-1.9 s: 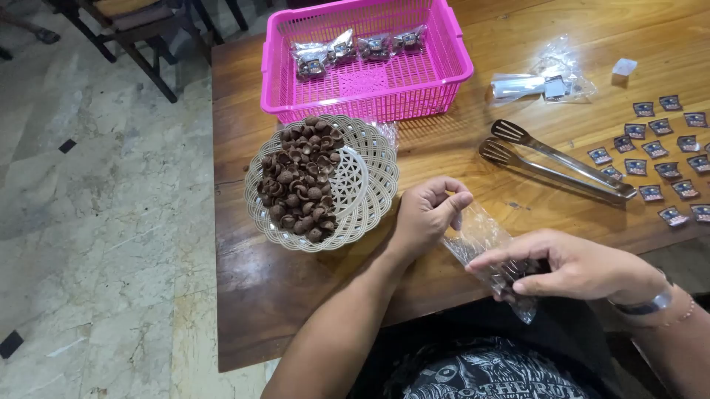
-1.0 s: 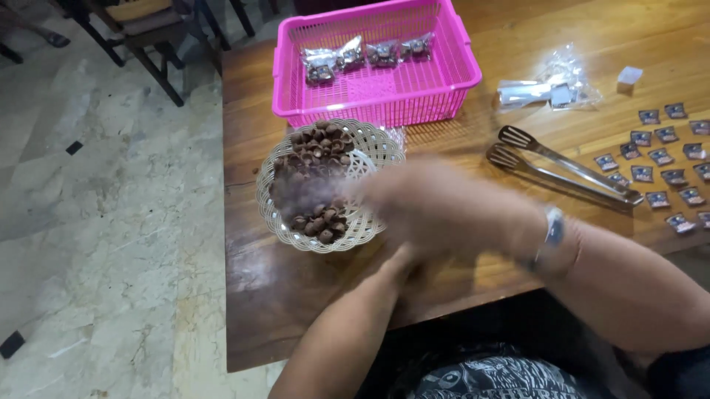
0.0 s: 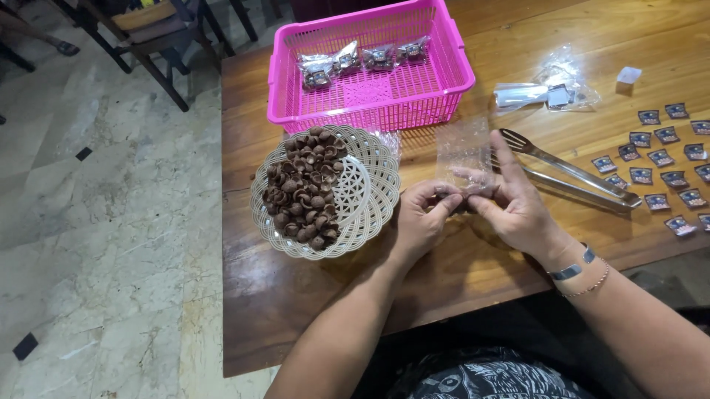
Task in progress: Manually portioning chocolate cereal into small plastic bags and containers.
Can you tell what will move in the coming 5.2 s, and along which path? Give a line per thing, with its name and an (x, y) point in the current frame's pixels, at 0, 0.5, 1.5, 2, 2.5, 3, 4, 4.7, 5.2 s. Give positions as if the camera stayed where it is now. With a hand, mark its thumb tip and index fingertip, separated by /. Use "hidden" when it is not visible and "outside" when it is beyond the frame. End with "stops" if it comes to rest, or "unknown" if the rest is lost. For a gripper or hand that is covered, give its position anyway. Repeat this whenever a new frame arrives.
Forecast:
clear plastic bag filled with chocolate cereal: (466, 177) (461, 184) (464, 214) (469, 210) (472, 212) (474, 214) (471, 207) stops
left hand: (463, 196)/(462, 191) (458, 188)/(461, 186) (460, 208)/(460, 203) (472, 219)/(480, 205) (438, 223)/(468, 213) (450, 249)/(459, 217) (446, 249)/(445, 247) (443, 253)/(435, 253) (439, 252)/(432, 253)
right hand: (473, 200)/(497, 133) (463, 197)/(462, 191) (468, 212)/(474, 201) (482, 241)/(475, 229) (479, 242)/(479, 241) (477, 249)/(479, 252) (465, 236)/(466, 229) (462, 230)/(458, 232) (461, 229)/(456, 231)

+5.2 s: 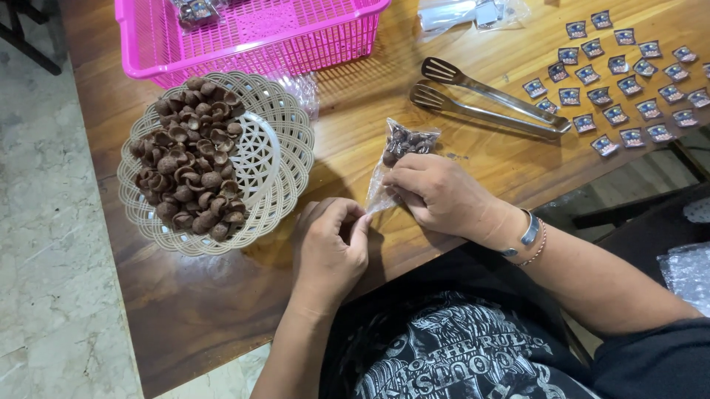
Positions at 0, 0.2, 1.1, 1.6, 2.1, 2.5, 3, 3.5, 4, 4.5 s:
left hand: (370, 217)/(363, 220) (368, 220)/(364, 214) (354, 227)/(376, 204) (376, 209)/(382, 178) (384, 214)/(381, 177) (385, 212)/(382, 176) (363, 194)/(382, 177) (384, 178)/(382, 183) (397, 179)/(383, 186) (395, 186)/(382, 191)
right hand: (392, 186)/(387, 189) (391, 186)/(387, 190) (389, 186)/(381, 185) (391, 188)/(388, 190) (411, 201)/(404, 207) (445, 188)/(433, 184) (390, 202)/(396, 207) (400, 192)/(395, 187) (418, 179)/(417, 151) (423, 176)/(419, 175)

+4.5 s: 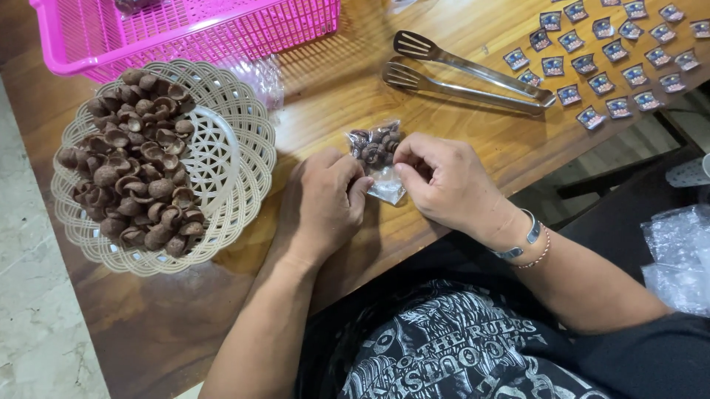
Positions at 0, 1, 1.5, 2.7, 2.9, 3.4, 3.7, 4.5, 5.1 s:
clear plastic bag filled with chocolate cereal: (376, 156) (378, 152) (377, 147) (378, 161) (381, 157) (374, 161) (359, 155) (368, 167) (366, 168)
left hand: (373, 178)/(359, 184) (389, 193)/(378, 182) (403, 200)/(401, 189) (390, 171)/(381, 128) (381, 164)/(376, 138) (381, 175)/(373, 129) (372, 169)/(355, 117) (370, 171)/(371, 152) (370, 166)/(371, 150)
right hand: (401, 166)/(397, 166) (402, 164)/(403, 166) (403, 164)/(403, 167) (400, 159)/(395, 164) (402, 153)/(401, 157) (390, 159)/(382, 138) (376, 145)/(382, 138) (629, 118)/(622, 116) (625, 102)/(636, 94)

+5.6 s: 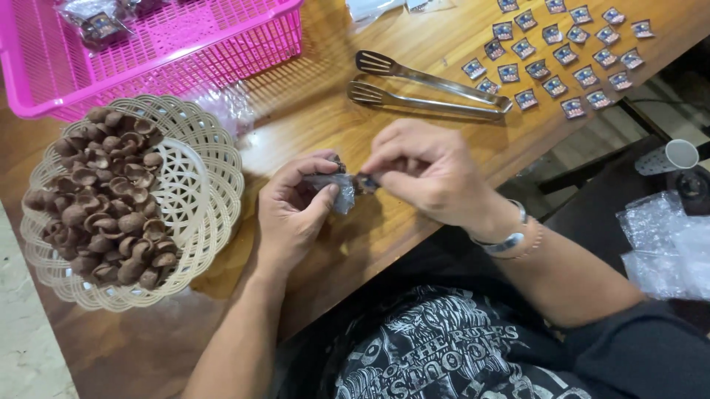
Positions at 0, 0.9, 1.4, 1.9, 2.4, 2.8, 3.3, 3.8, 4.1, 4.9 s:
clear plastic bag filled with chocolate cereal: (333, 186) (327, 187) (326, 188) (344, 201) outside (147, 4) (153, 6) stops
small dark square label sticker: (365, 182) (336, 171) (329, 181) hidden hidden hidden hidden hidden hidden hidden
left hand: (337, 183)/(333, 163) (342, 185)/(332, 163) (350, 198)/(335, 165) (343, 222)/(319, 138) (349, 218)/(349, 181) (356, 229)/(367, 222) (352, 225)/(350, 225) (369, 237)/(377, 226) (365, 233)/(375, 226) (314, 188)/(275, 134)
right hand: (371, 175)/(365, 172) (335, 172)/(337, 164) (332, 189)/(327, 149) (335, 215)/(327, 175) outside outside (192, 54)/(185, 66) (198, 123)/(179, 120) (226, 112)/(224, 110) (380, 143)/(366, 157)

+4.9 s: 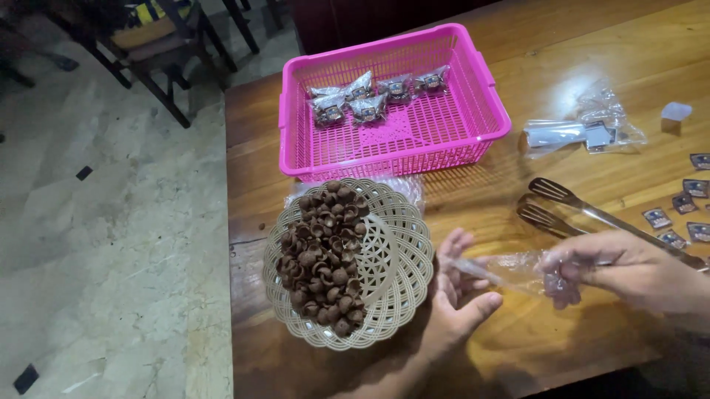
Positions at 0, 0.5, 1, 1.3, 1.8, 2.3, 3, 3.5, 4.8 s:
empty clear plastic bag: (513, 272) (514, 261) (493, 263) (495, 254) (497, 256) (513, 287) (526, 301) (526, 270) (508, 282)
left hand: (498, 295)/(461, 233) (483, 273)/(469, 272) (503, 284)/(479, 303) (499, 295)/(484, 270) (505, 290)/(506, 292) (512, 301)/(508, 313) (533, 326)/(512, 309) (504, 298)/(506, 287) (490, 295)/(495, 291)
right hand: (564, 272)/(541, 278) (586, 262)/(615, 226) (495, 308)/(497, 304) (521, 286)/(520, 292) (531, 292)/(538, 284) (524, 305)/(524, 316) (532, 338)/(550, 322) (531, 295)/(549, 309) (530, 296)/(524, 294)

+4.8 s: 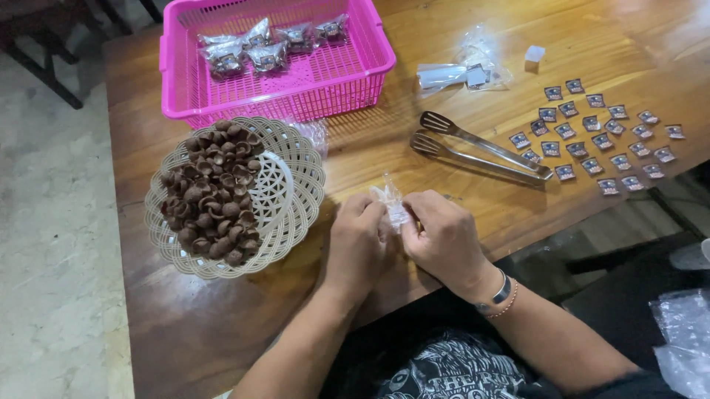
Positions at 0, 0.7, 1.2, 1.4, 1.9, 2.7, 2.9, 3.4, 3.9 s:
empty clear plastic bag: (392, 205) (416, 220) (405, 203) (404, 208) (413, 207) (406, 225) (389, 250) (387, 229) (383, 218)
metal slotted tongs: (479, 151) (479, 151) (479, 151) (479, 151) (479, 151) (479, 151) (479, 151) (473, 150) (370, 83)
left hand: (380, 221)/(384, 217) (397, 217)/(392, 212) (387, 211)/(379, 201) (391, 213)/(376, 181) (381, 219)/(379, 175) (427, 262)/(416, 186) (425, 284)/(434, 223) (419, 268)/(413, 215) (415, 240)/(406, 207)
right hand: (409, 213)/(403, 211) (413, 208)/(417, 202) (429, 191)/(438, 191) (434, 204)/(423, 203) (428, 233)/(399, 188) (438, 246)/(426, 242) (418, 265)/(420, 271) (478, 183)/(493, 139) (395, 130)/(378, 88)

